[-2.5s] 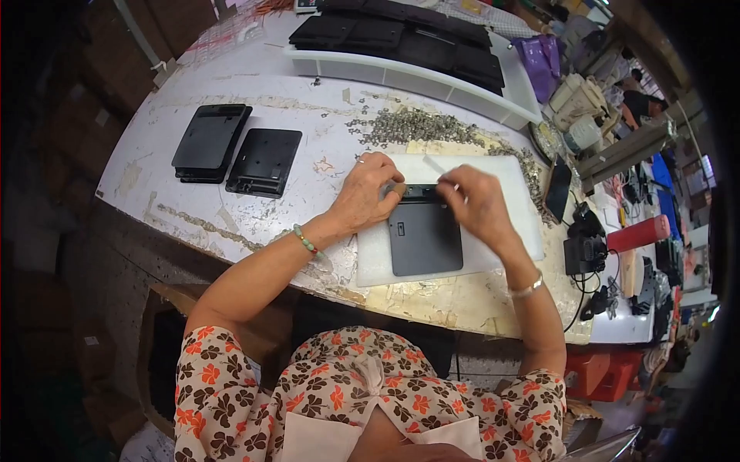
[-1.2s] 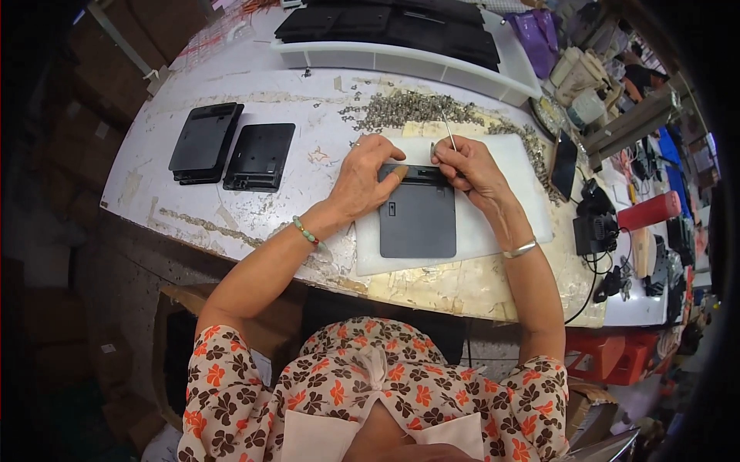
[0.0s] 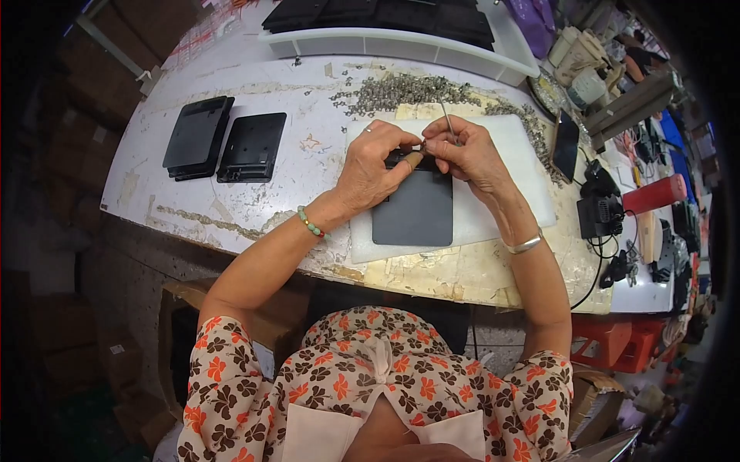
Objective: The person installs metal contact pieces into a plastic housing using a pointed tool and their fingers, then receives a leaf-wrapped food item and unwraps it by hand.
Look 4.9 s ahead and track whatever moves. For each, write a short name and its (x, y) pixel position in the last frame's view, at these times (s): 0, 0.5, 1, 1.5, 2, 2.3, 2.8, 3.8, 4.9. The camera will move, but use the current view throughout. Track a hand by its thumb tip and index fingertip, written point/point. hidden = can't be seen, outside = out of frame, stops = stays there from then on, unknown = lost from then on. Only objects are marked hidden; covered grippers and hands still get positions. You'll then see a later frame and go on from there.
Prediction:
thin metal pointed tool with green handle: (450, 126) (469, 136) (476, 139) (474, 136) (473, 143) (479, 137) (471, 144) (470, 142) (464, 149)
small metal contact piece: (421, 146) (435, 155) (446, 155) (452, 156) (448, 163) (444, 160) (448, 165) (445, 164) hidden
left hand: (415, 159)/(415, 147) (425, 160)/(427, 153) (437, 160)/(440, 155) (444, 165)/(447, 162) (441, 175)/(445, 157) (434, 171)/(440, 154) (437, 177)/(442, 161) (434, 172)/(435, 165) (434, 171)/(438, 165)
right hand: (427, 148)/(425, 139) (445, 156)/(445, 140) (451, 161)/(451, 153) (456, 152)/(459, 163) (454, 157)/(456, 169) (462, 149)/(465, 160) (459, 162)/(457, 169) (460, 160)/(460, 169) (449, 165)/(451, 171)

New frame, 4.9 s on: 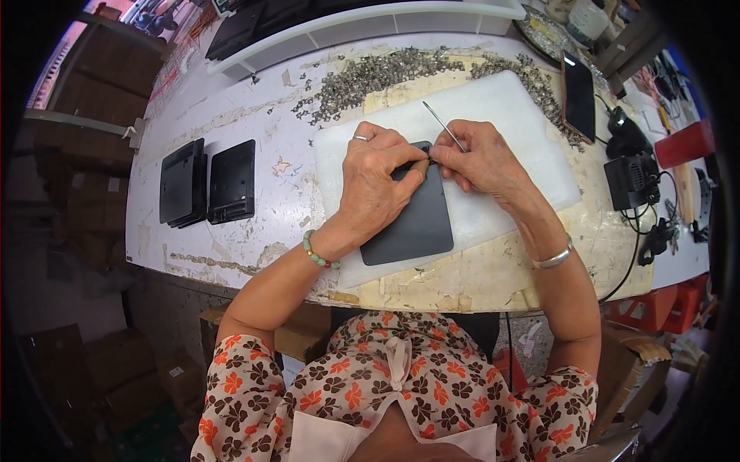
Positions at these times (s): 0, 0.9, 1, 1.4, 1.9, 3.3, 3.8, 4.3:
thin metal pointed tool with green handle: (449, 131) (448, 130) (447, 129) (448, 130) (435, 137) (435, 141) (444, 132) (441, 138)

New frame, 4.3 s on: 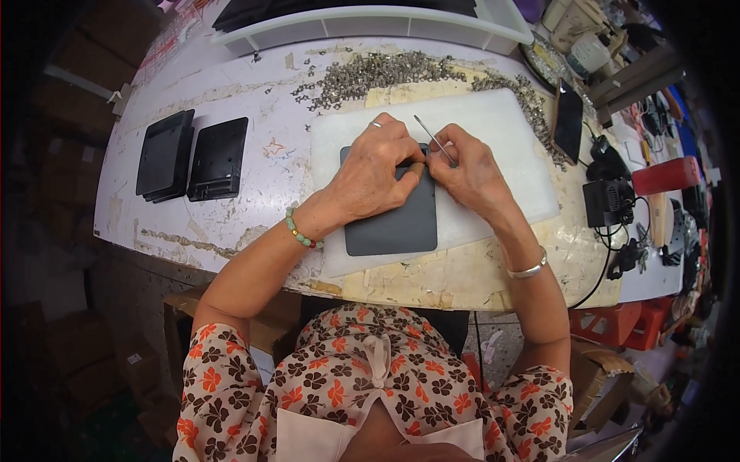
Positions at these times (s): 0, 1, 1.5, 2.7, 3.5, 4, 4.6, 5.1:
thin metal pointed tool with green handle: (436, 141) (440, 132) (496, 110) (422, 104) (414, 108) (415, 105) (403, 118) (422, 111)
small metal contact piece: hidden hidden hidden (403, 119) (396, 132) (393, 126) (388, 140) (377, 144)
left hand: (410, 168)/(413, 161) (330, 95)/(332, 90) (363, 111)/(364, 111) (387, 127)/(388, 122) (390, 131)/(390, 140) (384, 122)/(385, 135) (383, 141)/(380, 147) (375, 138)/(376, 142)
right hand: (430, 157)/(434, 150) (437, 147)/(431, 150) (480, 119)/(477, 120) (414, 116)/(416, 127) (402, 129)/(400, 134) (401, 124)/(398, 129) (395, 138)/(393, 138) (412, 122)/(411, 126)

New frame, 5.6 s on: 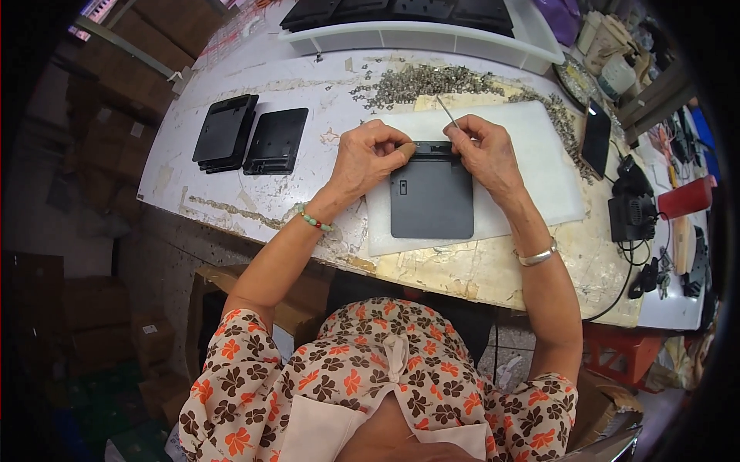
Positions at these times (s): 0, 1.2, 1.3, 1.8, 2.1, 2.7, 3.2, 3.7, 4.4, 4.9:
thin metal pointed tool with green handle: (451, 117) (453, 120) (452, 120) (464, 132) (455, 156) (449, 154) (444, 153) (453, 156) stops
small metal contact piece: (414, 144) (431, 147) (431, 147) hidden hidden hidden hidden hidden hidden hidden
left hand: (409, 153)/(408, 147) (421, 155)/(424, 144) (421, 155)/(424, 144) (425, 156)/(429, 146) (424, 156)/(428, 147) (421, 158)/(427, 149) (423, 152)/(426, 143) (415, 162)/(427, 152) (406, 154)/(416, 141) (412, 154)/(420, 138)
right hand: (449, 131)/(449, 138) (454, 132)/(455, 138) (454, 132)/(456, 138) (471, 146)/(463, 143) (470, 160)/(456, 152) (461, 160)/(448, 151) (464, 158)/(445, 153) (474, 160)/(458, 154) (474, 160)/(458, 150) (469, 161)/(450, 149)

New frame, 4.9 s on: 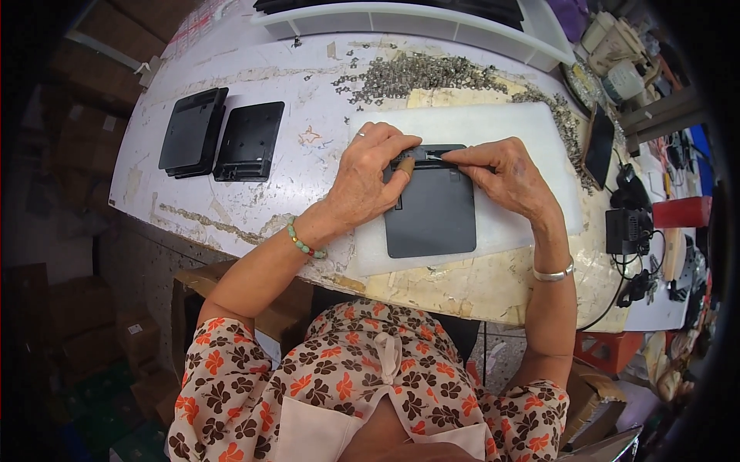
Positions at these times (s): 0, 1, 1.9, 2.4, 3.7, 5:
thin metal pointed tool with green handle: (449, 162) hidden (391, 86) (386, 87) (460, 83) (422, 91)
left hand: (405, 161)/(416, 143) (411, 158)/(422, 147) (339, 105)/(349, 97) (334, 106)/(344, 97) (363, 77)/(367, 70) (385, 104)/(390, 103)
right hand: (468, 170)/(448, 156) (456, 177)/(457, 184) (390, 97)/(399, 92) (387, 97)/(397, 92) (453, 88)/(451, 87) (406, 106)/(403, 108)

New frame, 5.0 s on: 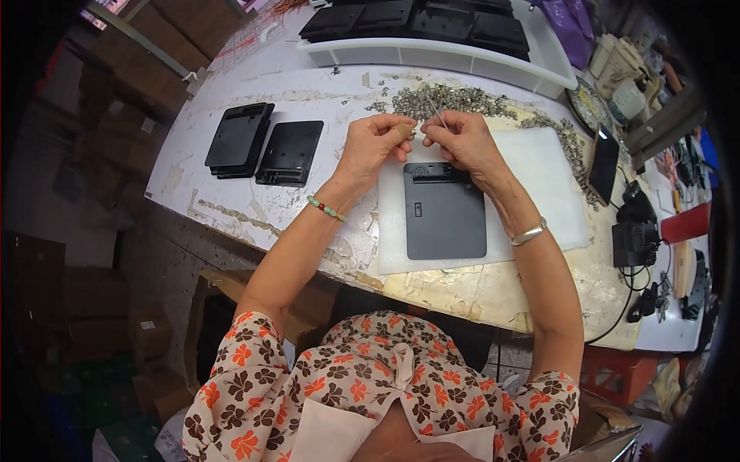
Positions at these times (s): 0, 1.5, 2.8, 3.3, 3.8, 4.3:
thin metal pointed tool with green handle: (441, 118) (444, 140) (446, 125) (443, 124) (455, 114) (455, 157)
small metal contact piece: (414, 129) (417, 132) (420, 133) (416, 130) (404, 162) (404, 185)
left hand: (410, 128)/(414, 127) (415, 141)/(416, 139) (418, 141)/(420, 125) (409, 139)/(413, 125) (400, 169)/(401, 157) (398, 193)/(403, 182)
right hand: (427, 130)/(424, 132) (444, 155)/(450, 149) (430, 133)/(432, 135) (426, 134)/(430, 135) (438, 109)/(433, 122) (463, 167)/(458, 170)

